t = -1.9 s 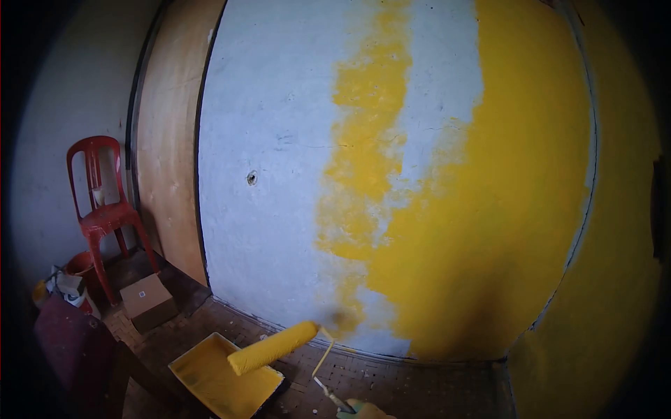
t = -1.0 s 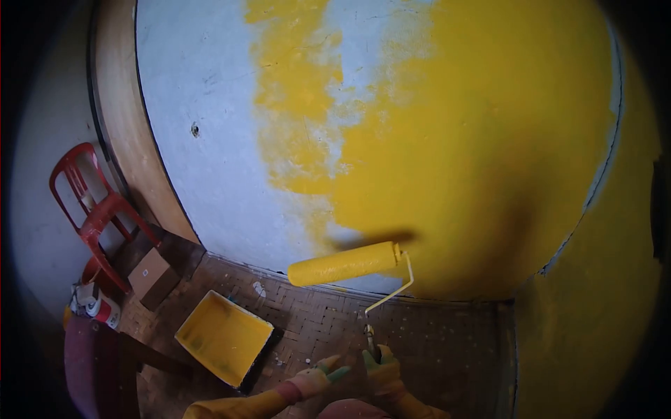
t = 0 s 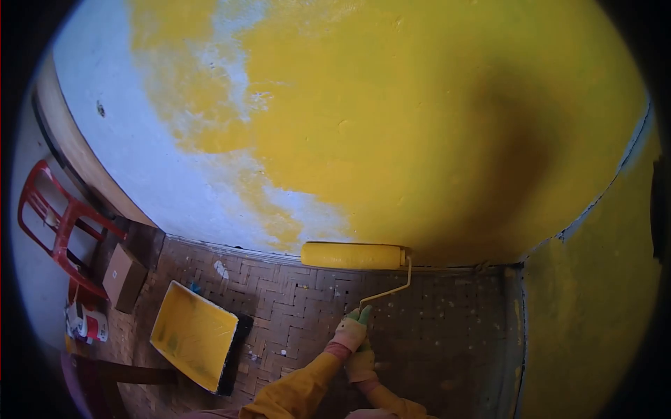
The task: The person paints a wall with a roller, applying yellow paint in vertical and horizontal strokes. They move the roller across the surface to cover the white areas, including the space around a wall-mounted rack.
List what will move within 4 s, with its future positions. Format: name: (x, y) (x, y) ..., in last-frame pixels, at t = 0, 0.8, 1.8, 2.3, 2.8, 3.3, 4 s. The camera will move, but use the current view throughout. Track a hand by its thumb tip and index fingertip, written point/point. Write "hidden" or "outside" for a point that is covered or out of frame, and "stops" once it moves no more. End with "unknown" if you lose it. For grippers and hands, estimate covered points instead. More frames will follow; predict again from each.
yellow paint roller: (352, 256) (341, 254) (328, 253) (303, 203) (307, 222) (315, 260) (365, 262)
left hand: (366, 317)/(364, 308) (352, 317)/(353, 306) (341, 310)/(337, 311) (324, 290)/(321, 294) (320, 305)/(321, 291) (323, 319)/(324, 312) (368, 321)/(368, 319)
right hand: (344, 345)/(355, 331) (333, 343)/(344, 331) (316, 342)/(324, 330) (298, 326)/(300, 312) (299, 336)/(301, 321) (303, 344)/(306, 338) (341, 346)/(341, 349)

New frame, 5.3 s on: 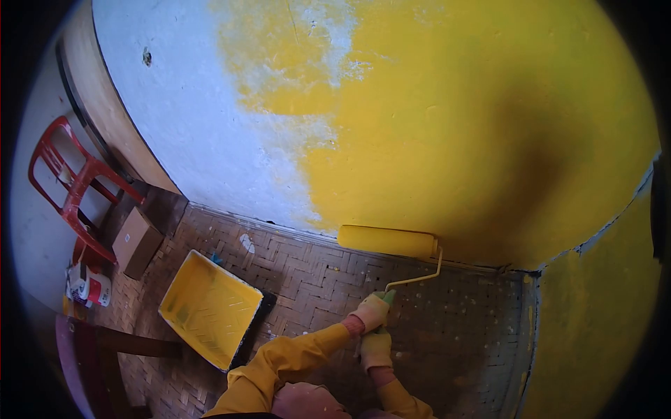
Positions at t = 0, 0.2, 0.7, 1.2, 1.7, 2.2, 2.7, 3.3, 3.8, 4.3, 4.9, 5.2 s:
yellow paint roller: (388, 241) (385, 249) (380, 249) (379, 243) (372, 241) (396, 241) (392, 242) (381, 225) (378, 222) (370, 220) (359, 201) (362, 213)
left hand: (394, 304)/(389, 299) (391, 307)/(387, 301) (382, 299)/(374, 310) (376, 304)/(377, 306) (378, 293)/(373, 305) (390, 311)/(391, 305) (384, 312)/(391, 304) (383, 301)/(384, 292) (383, 288)/(376, 299) (375, 287)/(374, 297) (369, 277)/(366, 290) (367, 286)/(364, 290)
right hand: (362, 330)/(363, 326) (358, 331)/(360, 329) (343, 329)/(343, 332) (339, 329)/(340, 332) (343, 327)/(344, 329) (359, 333)/(358, 338) (356, 331)/(354, 335) (349, 329)/(346, 331) (341, 326)/(339, 328) (335, 324)/(337, 327) (327, 319)/(329, 323) (326, 321)/(331, 317)

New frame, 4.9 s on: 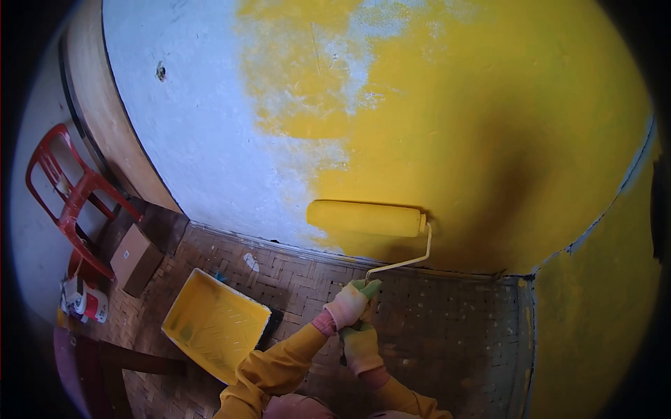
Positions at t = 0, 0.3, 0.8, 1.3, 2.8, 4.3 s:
yellow paint roller: (366, 218) (369, 228) (382, 218) (379, 235) (393, 266) (414, 228)
left hand: (378, 287)/(375, 299) (376, 295)/(373, 300) (392, 286)/(388, 294) (382, 312)/(387, 303) (409, 313)/(400, 319) (428, 289)/(421, 300)
right hand: (340, 328)/(342, 332) (339, 330)/(343, 327) (348, 327)/(351, 328) (355, 339)/(354, 340) (389, 343)/(384, 346) (408, 308)/(421, 289)

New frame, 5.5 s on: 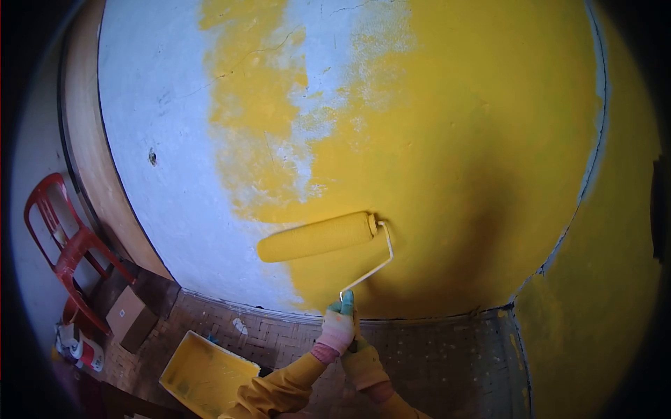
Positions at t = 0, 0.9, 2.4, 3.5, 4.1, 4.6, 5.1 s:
yellow paint roller: (317, 237) (341, 255) (332, 126) (253, 152) (239, 150) (242, 184) (241, 178)
left hand: (351, 299)/(354, 313) (362, 309)/(358, 325) (341, 308)/(349, 294) (284, 290)/(281, 299) (272, 287)/(268, 298) (277, 304)/(271, 314) (255, 297)/(252, 302)
right hand: (340, 348)/(354, 324) (341, 348)/(347, 337) (338, 273)/(361, 283) (408, 383)/(397, 383) (394, 383)/(384, 385) (370, 376)/(361, 381) (360, 373)/(350, 382)

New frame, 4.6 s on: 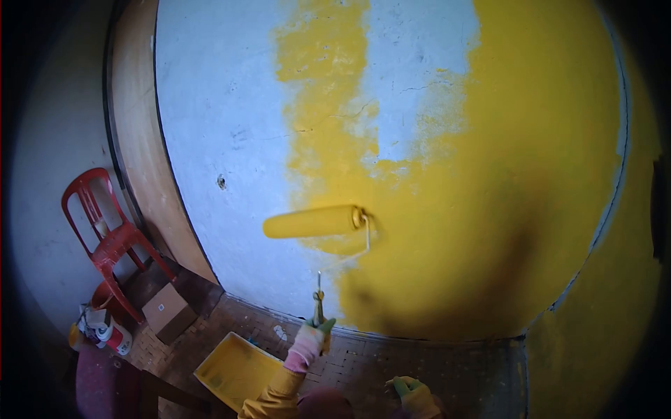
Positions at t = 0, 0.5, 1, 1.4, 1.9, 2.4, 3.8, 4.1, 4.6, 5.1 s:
yellow paint roller: (312, 222) (309, 214) (301, 190) (296, 184) (293, 195) (324, 245) (337, 229) (338, 241) (331, 224) (376, 250)
left hand: (334, 319)/(327, 327) (314, 313)/(309, 316) (323, 301)/(315, 307) (328, 294)/(320, 304) (322, 302)/(315, 312) (338, 336)/(335, 341) (349, 341)/(345, 337) (362, 347)/(354, 347) (349, 334)/(343, 335) (374, 348)/(370, 344)
right hand: (398, 380)/(390, 384) (391, 377)/(382, 384) (389, 376)/(380, 383) (397, 377)/(388, 384) (400, 378)/(391, 386) (347, 345)/(346, 334) (339, 289)/(342, 297) (346, 293)/(347, 303) (333, 284)/(336, 292) (377, 297)/(368, 312)

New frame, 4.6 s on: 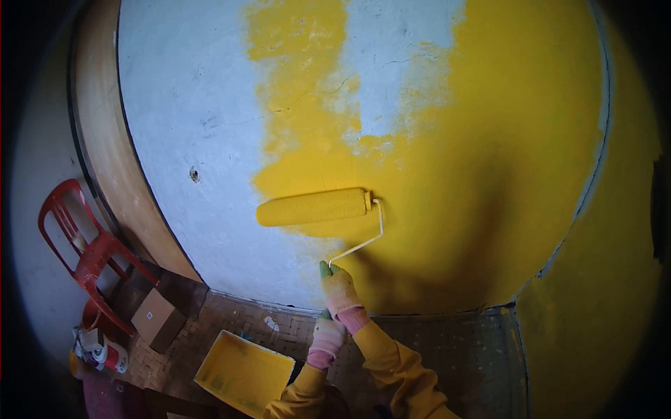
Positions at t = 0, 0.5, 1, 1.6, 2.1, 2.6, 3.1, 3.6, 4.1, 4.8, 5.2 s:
yellow paint roller: (313, 206) (363, 230) (371, 237) (373, 319) (376, 288) (380, 107) (383, 107) (380, 29) (387, 70) (393, 61) (396, 86)
left hand: (344, 319)/(338, 320) (372, 330)/(368, 327) (389, 330)/(383, 326) (377, 373)/(374, 375) (386, 360)/(379, 354) (403, 263)/(399, 263) (398, 248)/(405, 251) (413, 186)/(416, 176) (440, 183)/(430, 209) (436, 189)/(427, 175) (430, 228)/(437, 198)
right hand: (323, 269)/(326, 277) (369, 278)/(361, 294) (381, 284)/(378, 296) (371, 343)/(371, 353) (380, 325)/(374, 334) (399, 168)/(396, 198) (402, 270)/(417, 253) (414, 192)/(424, 162) (430, 210)/(437, 179) (414, 238)/(419, 220) (415, 249)/(420, 233)

